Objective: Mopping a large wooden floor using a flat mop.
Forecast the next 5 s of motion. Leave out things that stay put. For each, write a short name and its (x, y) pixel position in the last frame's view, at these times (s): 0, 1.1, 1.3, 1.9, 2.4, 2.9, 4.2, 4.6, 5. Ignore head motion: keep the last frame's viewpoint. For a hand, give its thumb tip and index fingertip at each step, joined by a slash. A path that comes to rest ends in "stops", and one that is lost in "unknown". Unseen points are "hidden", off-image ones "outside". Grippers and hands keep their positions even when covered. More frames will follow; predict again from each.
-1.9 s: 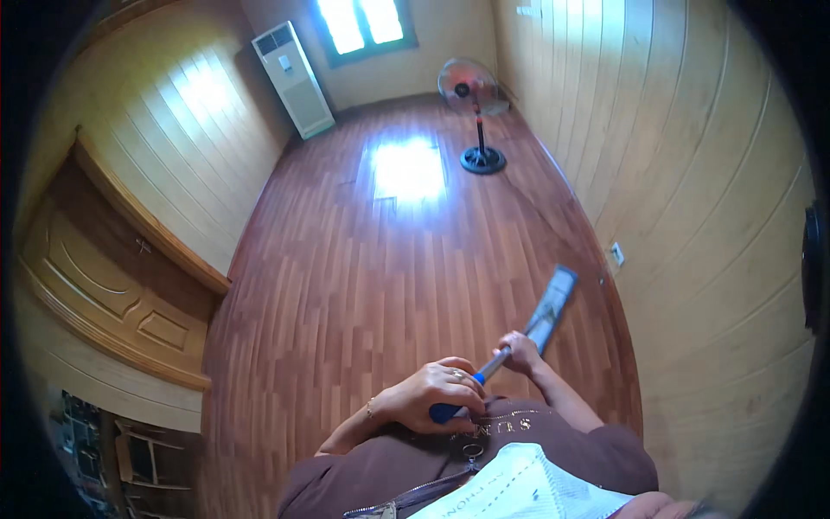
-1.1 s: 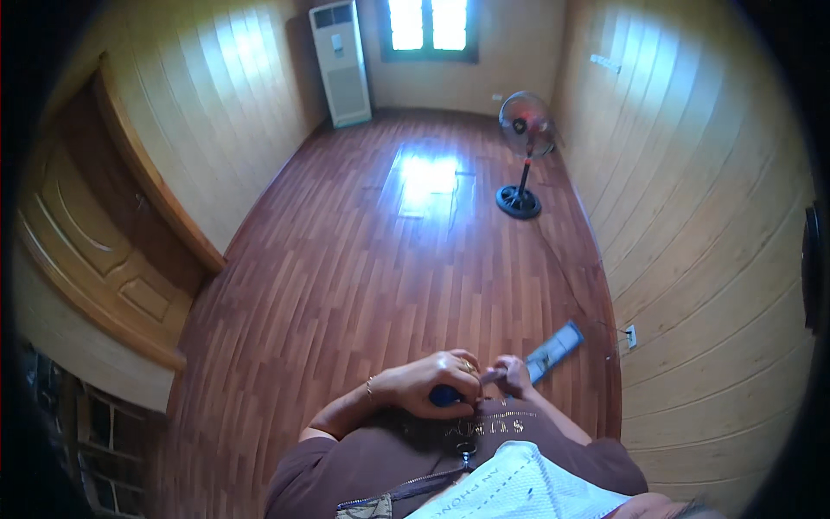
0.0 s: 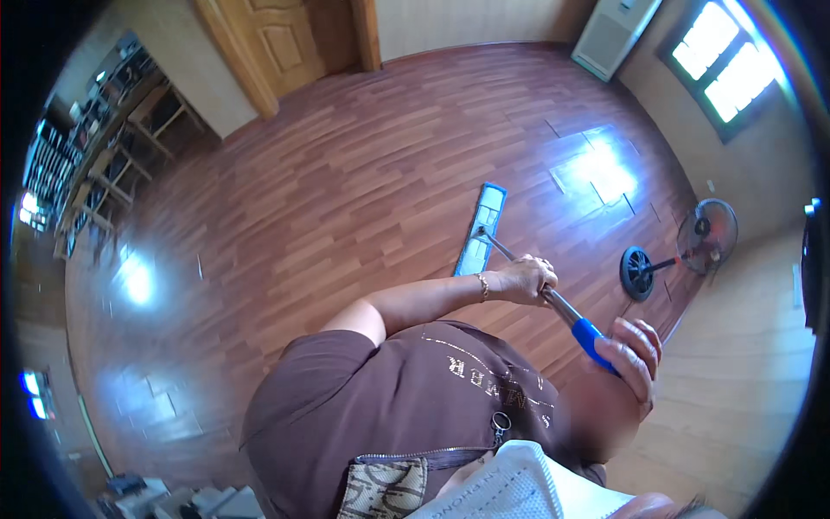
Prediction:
flat mop with blue pad and blue-gripped metal handle: (516, 262) (316, 312) (268, 336) (247, 403) (299, 400) (441, 374) (600, 251) (545, 205) (450, 244)
left hand: (547, 304)/(545, 292) (368, 293)/(360, 299) (309, 312)/(303, 321) (269, 389)/(269, 397) (319, 382)/(316, 391) (445, 355)/(434, 355) (583, 277)/(580, 271) (533, 222)/(526, 219) (439, 251)/(429, 254)
right hand: (564, 385)/(589, 365) (465, 439)/(448, 394) (331, 397)/(322, 379) (271, 413)/(277, 412) (355, 418)/(367, 419) (537, 499)/(545, 500) (642, 335)/(651, 330) (646, 256)/(644, 249) (570, 270)/(573, 265)

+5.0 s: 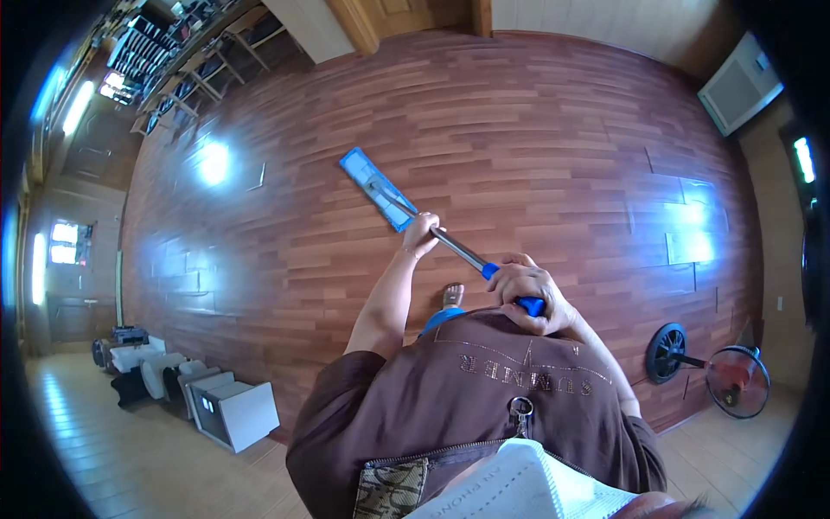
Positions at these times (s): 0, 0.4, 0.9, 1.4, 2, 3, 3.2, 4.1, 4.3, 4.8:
flat mop with blue pad and blue-gripped metal handle: (431, 230) (381, 263) (407, 261) (527, 306) (596, 400) (466, 226) (420, 226) (453, 239) (489, 213) (464, 244)
left hand: (445, 231)/(433, 231) (396, 264)/(384, 267) (418, 274)/(407, 275) (525, 313)/(522, 311) (579, 400)/(582, 397) (482, 228)/(479, 228) (442, 225)/(433, 226) (455, 239)/(452, 247) (451, 252)/(435, 239) (509, 357)/(471, 364)
right hand: (507, 310)/(511, 306) (455, 301)/(460, 301) (491, 324)/(496, 326) (513, 511)/(538, 481) outside (509, 329)/(507, 311) (476, 307)/(468, 288) (562, 330)/(504, 306) (514, 338)/(486, 324) (444, 270)/(445, 261)

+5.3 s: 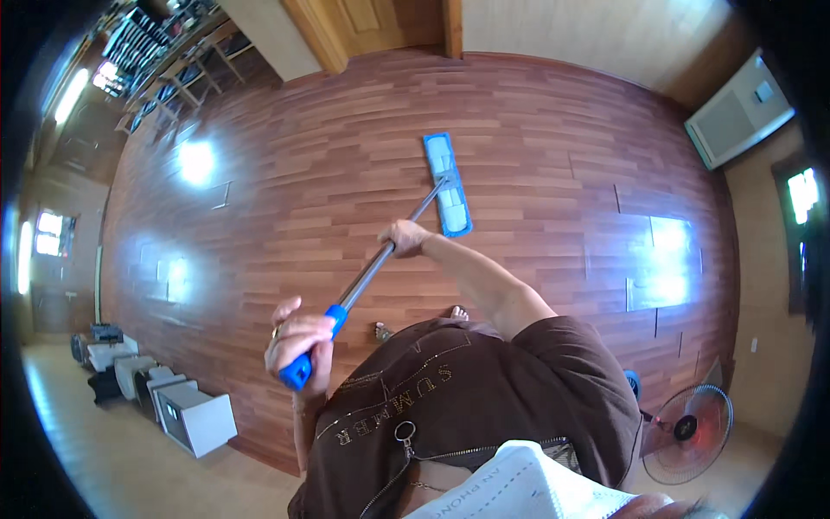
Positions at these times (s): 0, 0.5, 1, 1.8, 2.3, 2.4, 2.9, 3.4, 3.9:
flat mop with blue pad and blue-gripped metal handle: (394, 243) (529, 236) (513, 298) (379, 257) (296, 237) (279, 249) (256, 350) (260, 339) (304, 197)
left hand: (329, 336)/(320, 339) (479, 303)/(479, 290) (426, 340)/(434, 326) (296, 346)/(292, 332) (266, 312)/(260, 306) (259, 323)/(253, 317) (274, 433)/(244, 413) (267, 439)/(246, 430) (276, 258)/(267, 251)
right hand: (392, 254)/(386, 250) (518, 238)/(520, 237) (513, 292)/(518, 291) (416, 248)/(411, 244) (323, 237)/(320, 235) (310, 255)/(306, 250) (300, 361)/(297, 356) (300, 344)/(299, 344) (327, 212)/(328, 206)

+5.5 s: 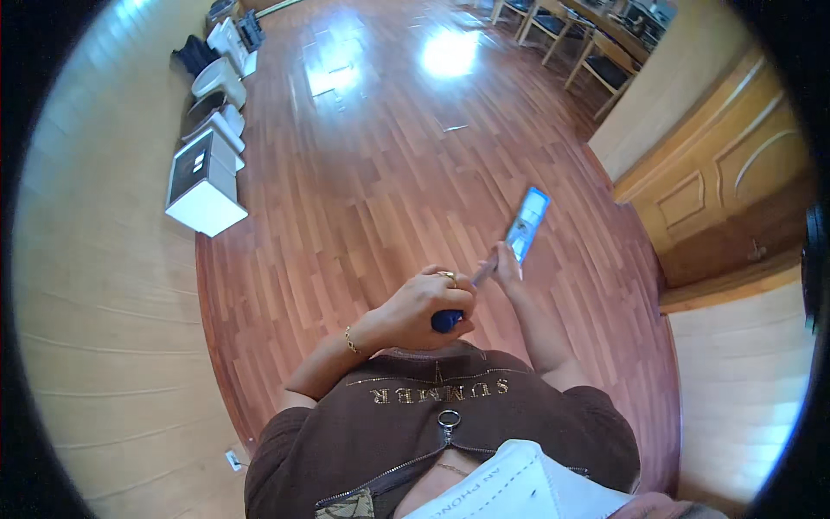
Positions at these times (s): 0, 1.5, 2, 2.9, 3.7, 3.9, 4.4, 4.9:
flat mop with blue pad and blue-gripped metal handle: (493, 263) (443, 292) (499, 427) (438, 461) (405, 464) (404, 478) (402, 494) (391, 486)
left hand: (472, 331)/(463, 319) (318, 332)/(323, 313) (413, 438)/(434, 440) (355, 473)/(364, 480) (120, 425)/(102, 421) (111, 427)/(94, 419) (119, 438)/(99, 415) (142, 450)/(122, 444)
right hand: (486, 256)/(495, 250) (430, 293)/(436, 290) (494, 409)/(499, 407) (438, 428)/(446, 425) outside outside outside outside

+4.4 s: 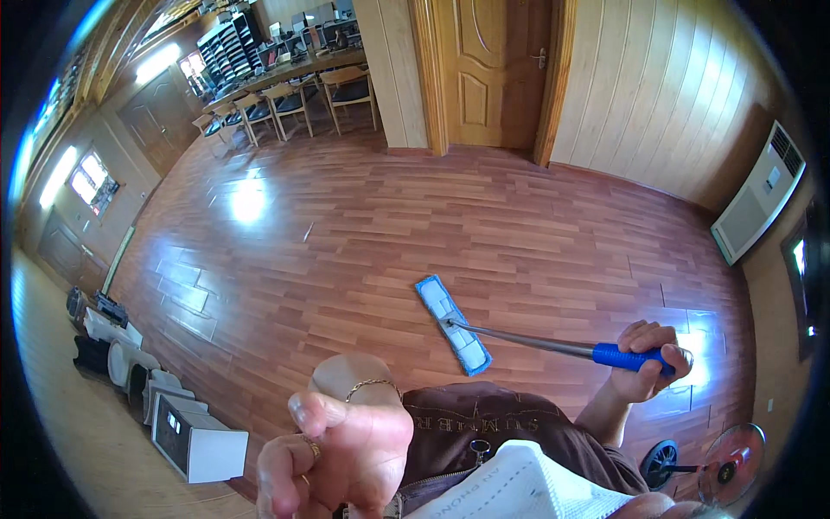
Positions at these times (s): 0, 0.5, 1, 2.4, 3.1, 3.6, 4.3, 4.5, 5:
flat mop with blue pad and blue-gripped metal handle: (529, 340) (520, 348) (517, 360) (380, 356) (333, 398) (448, 437) outside (458, 518) (324, 479)
left hand: outside outside outside (408, 356)/(400, 355) (352, 398)/(344, 401) (459, 427)/(455, 426) (519, 516)/(517, 505) (487, 508)/(483, 500) (370, 457)/(365, 458)
right hand: (648, 377)/(672, 347) (647, 386)/(669, 359) (644, 403)/(665, 380) (452, 402)/(453, 398) (395, 430)/(395, 429) outside unknown

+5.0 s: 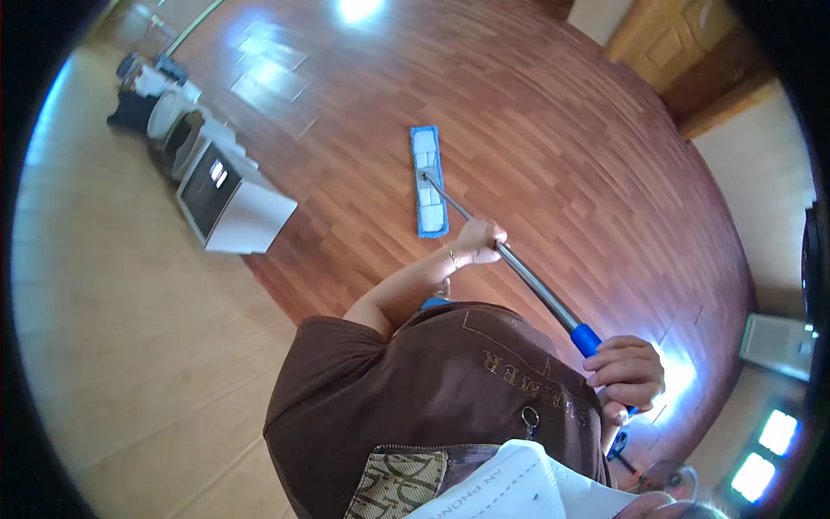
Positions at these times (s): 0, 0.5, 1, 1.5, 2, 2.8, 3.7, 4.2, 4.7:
flat mop with blue pad and blue-gripped metal handle: (495, 243) (418, 292) (383, 340) (419, 326) (486, 320) (445, 287) (606, 372) (593, 430) (620, 431)
left hand: (500, 249)/(493, 248) (435, 280)/(427, 282) (395, 321)/(389, 321) (430, 298)/(424, 300) (491, 297)/(479, 292) (391, 433)/(348, 438) (617, 374)/(633, 363) (633, 426)/(645, 426) (635, 446)/(644, 446)
right hand: (599, 421)/(608, 391) (554, 419)/(552, 390) (503, 385)/(501, 381) (549, 415)/(551, 414) (512, 489)/(490, 479) (426, 277)/(428, 273) (566, 346)/(569, 345) (566, 397)/(559, 407) (596, 401)/(593, 406)

